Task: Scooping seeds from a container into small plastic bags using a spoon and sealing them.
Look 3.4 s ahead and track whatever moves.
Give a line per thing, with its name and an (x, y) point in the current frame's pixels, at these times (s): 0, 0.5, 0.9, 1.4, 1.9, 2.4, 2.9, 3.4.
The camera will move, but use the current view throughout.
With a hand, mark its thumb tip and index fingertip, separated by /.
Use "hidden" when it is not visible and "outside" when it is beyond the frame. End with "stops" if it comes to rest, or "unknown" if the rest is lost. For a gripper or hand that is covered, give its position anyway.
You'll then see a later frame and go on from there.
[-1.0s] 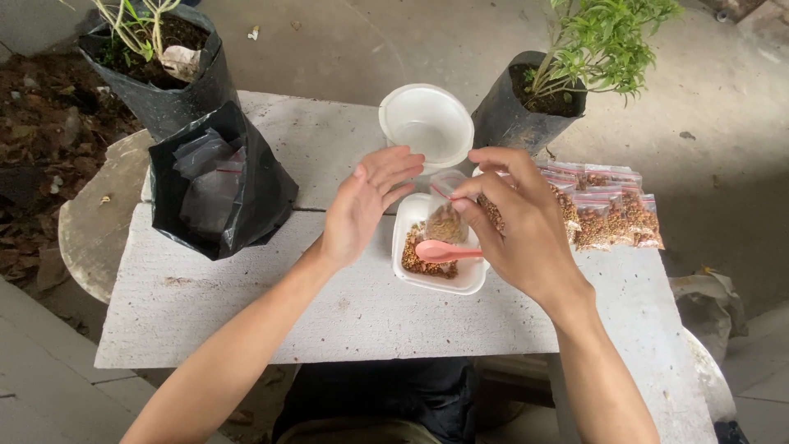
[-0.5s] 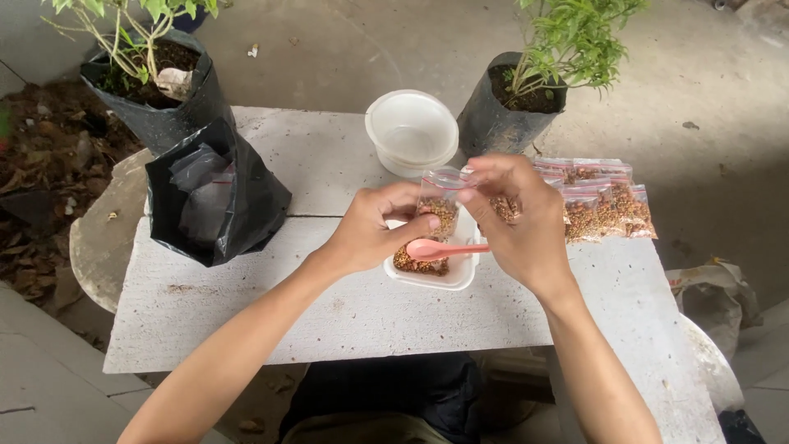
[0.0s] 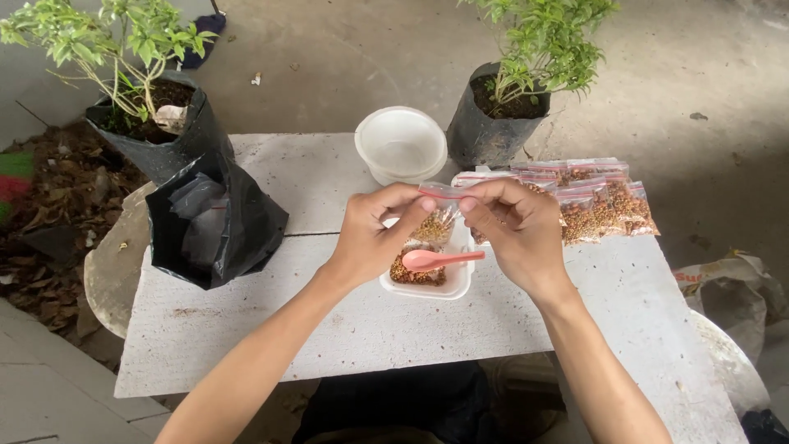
small clear zip bag of seeds: (435, 217) (430, 225) (429, 231) (430, 234) (438, 246) (429, 245) (499, 209) (632, 183)
left hand: (437, 202)/(447, 198) (426, 205)/(432, 197) (426, 210)/(430, 205) (428, 218)/(432, 215) (433, 229)/(434, 237) (424, 225)/(437, 225) (496, 189)/(503, 188) (620, 152)/(619, 157)
right hand: (460, 203)/(459, 198) (452, 202)/(451, 204) (442, 210)/(441, 209) (441, 213)/(438, 214) (457, 227)/(462, 229) (448, 219)/(443, 220) (510, 192)/(508, 185) (640, 161)/(641, 162)

